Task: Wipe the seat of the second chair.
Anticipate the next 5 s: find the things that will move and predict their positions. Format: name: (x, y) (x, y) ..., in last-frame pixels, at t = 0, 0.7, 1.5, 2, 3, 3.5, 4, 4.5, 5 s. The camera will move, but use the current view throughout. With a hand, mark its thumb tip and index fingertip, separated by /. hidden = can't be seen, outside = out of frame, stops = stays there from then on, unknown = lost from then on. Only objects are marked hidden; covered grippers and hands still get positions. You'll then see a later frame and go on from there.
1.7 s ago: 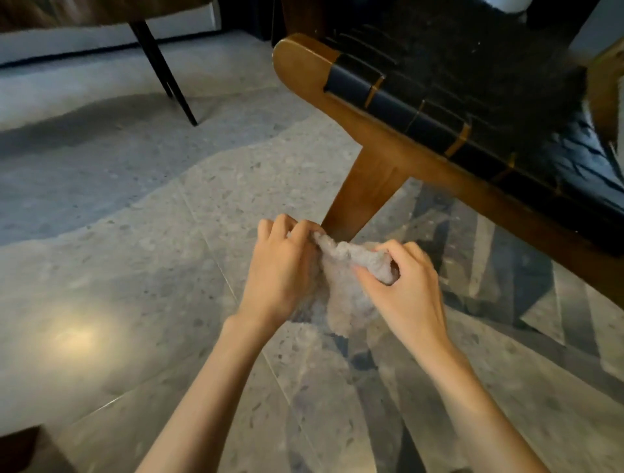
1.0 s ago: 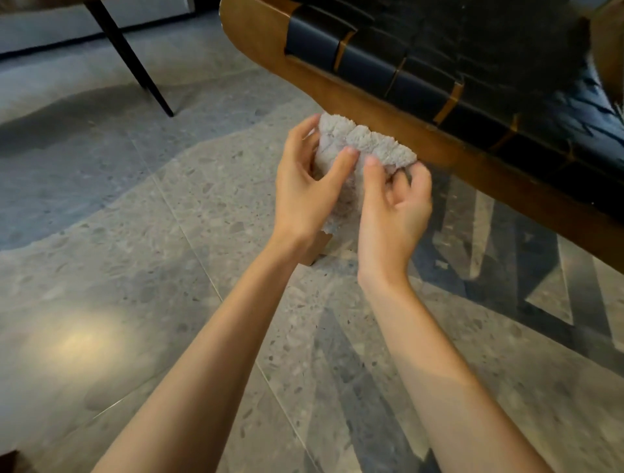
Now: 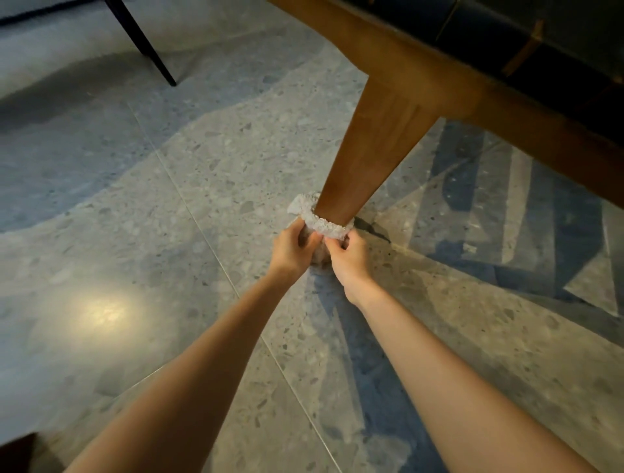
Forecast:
grey cleaning cloth: (322, 224) (390, 110) (332, 221) hidden hidden hidden hidden (143, 62) (314, 153)
left hand: (316, 234)/(311, 241) (389, 114)/(388, 124) (307, 208)/(305, 183) unknown
right hand: (324, 234)/(324, 229) (413, 128)/(397, 157) (347, 217)/(354, 209) unknown

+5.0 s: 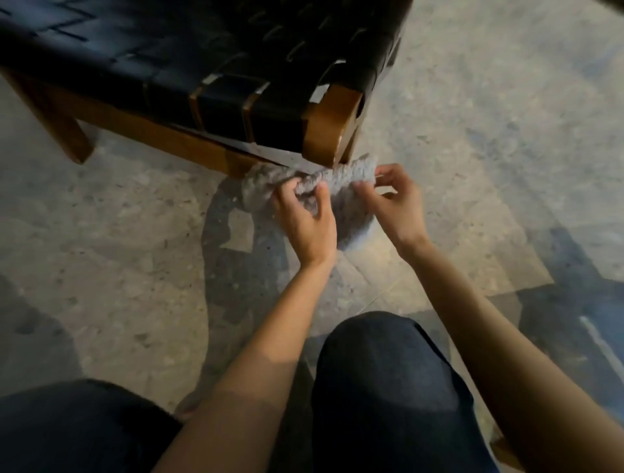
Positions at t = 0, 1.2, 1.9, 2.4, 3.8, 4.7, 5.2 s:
grey cleaning cloth: (333, 194) (314, 233) (335, 154) (316, 233) hidden hidden outside
left hand: (323, 183)/(304, 179) (315, 239)/(305, 233) (331, 162)/(316, 147) (315, 237)/(307, 229) unknown
right hand: (356, 181)/(367, 178) (327, 244)/(317, 249) (353, 159)/(351, 149) (326, 240)/(326, 237) unknown

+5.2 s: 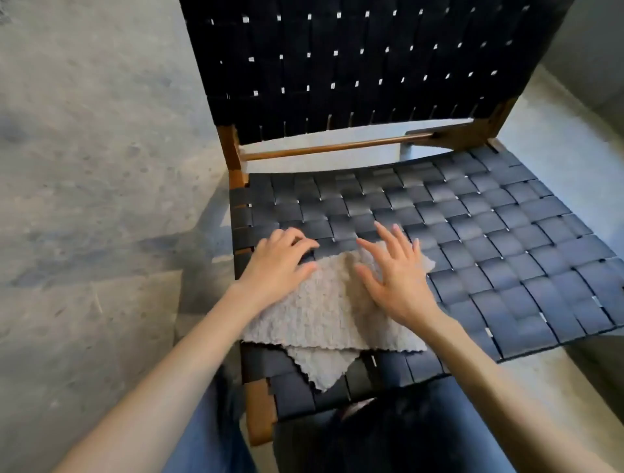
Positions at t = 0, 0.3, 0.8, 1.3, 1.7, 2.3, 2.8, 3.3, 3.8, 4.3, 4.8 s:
grey cleaning cloth: (336, 309) (320, 300) (321, 273) (322, 258) (349, 168) (302, 304) (304, 283) (303, 282) (300, 266) (301, 255) (280, 276)
left hand: (318, 259)/(318, 241) (296, 235)/(306, 225) (303, 298)/(311, 242) (271, 225)/(303, 219) (278, 107)/(327, 85) (298, 269)/(301, 261) (276, 276)/(276, 244) (266, 265)/(262, 263) (244, 204)/(254, 201) (288, 215)/(302, 211) (236, 229)/(239, 206)
right hand: (352, 265)/(355, 241) (305, 285)/(314, 241) (321, 246)/(327, 225) (385, 245)/(365, 228) (470, 158)/(438, 124) (334, 262)/(332, 246) (370, 272)/(344, 246) (366, 268)/(360, 268) (355, 253)/(367, 259) (320, 216)/(333, 229) (279, 282)/(291, 260)

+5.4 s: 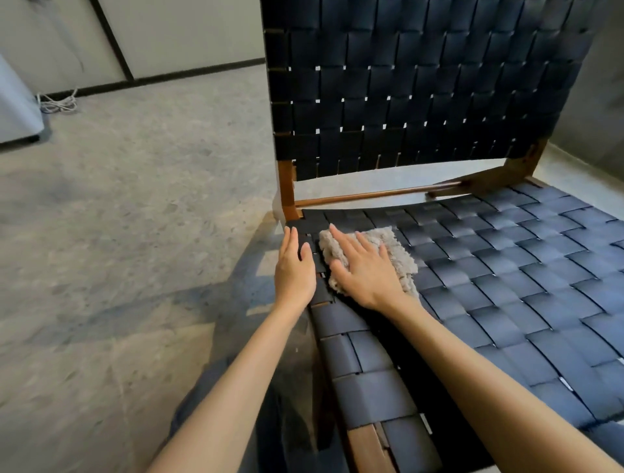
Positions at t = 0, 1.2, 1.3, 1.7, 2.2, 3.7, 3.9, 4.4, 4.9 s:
grey cleaning cloth: (368, 259) (309, 218) (305, 212) (312, 222) (326, 297) (339, 229) (338, 224) (365, 239) (423, 338)
left hand: (305, 241)/(292, 223) (294, 242)/(286, 230) (294, 242)/(287, 229) (293, 242)/(287, 230) (271, 258)/(294, 254) (309, 247)/(300, 225) (312, 241)/(300, 220) (323, 241)/(318, 222) (352, 255)/(346, 235)
right hand: (333, 256)/(331, 223) (299, 219)/(285, 201) (297, 213)/(287, 199) (300, 222)/(294, 208) (328, 307)/(305, 282) (317, 219)/(316, 205) (315, 214)/(314, 208) (342, 233)/(342, 224) (397, 337)/(384, 313)

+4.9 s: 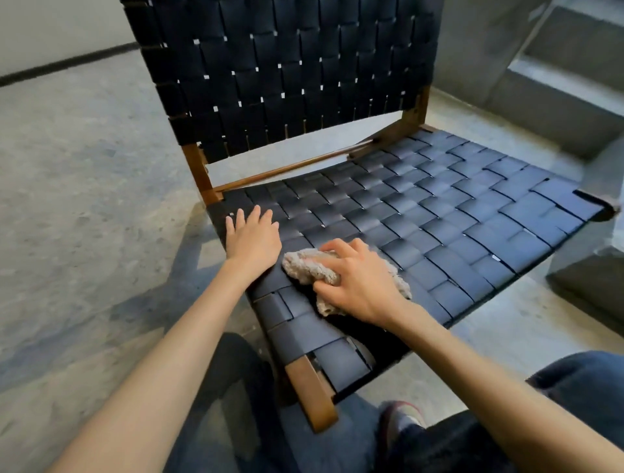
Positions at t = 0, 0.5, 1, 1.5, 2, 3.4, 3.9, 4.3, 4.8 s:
grey cleaning cloth: (341, 277) (334, 264) (376, 323) (381, 263) (302, 190) (292, 187) (347, 191) (415, 248) (402, 263)
left hand: (274, 223)/(266, 206) (264, 219)/(267, 209) (280, 224)/(274, 210) (284, 224)/(270, 205) (281, 221)/(267, 203) (286, 222)/(274, 203) (297, 222)/(295, 205) (306, 225)/(299, 207) (306, 229)/(301, 212)
right hand: (316, 281)/(310, 267) (301, 261)/(295, 239) (351, 333)/(337, 306) (353, 262)/(338, 237) (278, 191)/(269, 176) (269, 190)/(259, 175) (327, 195)/(317, 179) (387, 250)/(375, 227) (371, 258)/(356, 236)

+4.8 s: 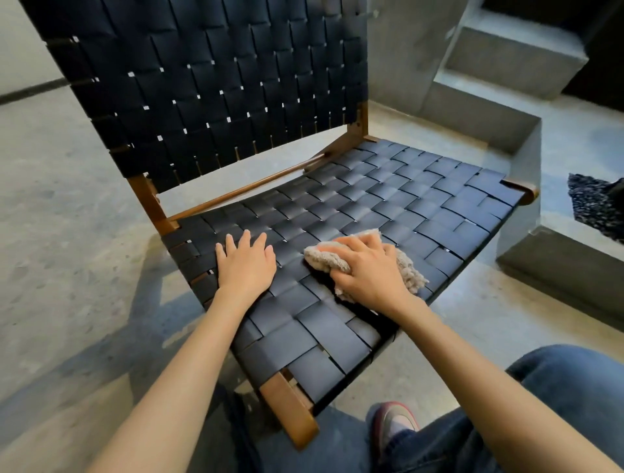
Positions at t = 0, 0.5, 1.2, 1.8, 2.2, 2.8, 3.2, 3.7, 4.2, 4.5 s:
grey cleaning cloth: (362, 265) (351, 258) (293, 196) (329, 201) (399, 245) (437, 240) (356, 203) (319, 178) (340, 180) (392, 205)
left hand: (267, 245)/(261, 230) (269, 243)/(258, 226) (277, 229)/(267, 213) (286, 223)/(276, 207) (298, 224)/(287, 212) (335, 228)/(323, 212) (327, 218)/(312, 203) (327, 207)/(312, 193) (330, 204)/(312, 192) (333, 204)/(323, 194)
right hand: (332, 265)/(316, 246) (318, 261)/(308, 244) (268, 197)/(267, 184) (305, 205)/(304, 192) (377, 252)/(360, 236) (412, 244)/(395, 224) (334, 210)/(321, 193) (298, 179)/(294, 169) (319, 183)/(314, 170) (368, 209)/(361, 195)

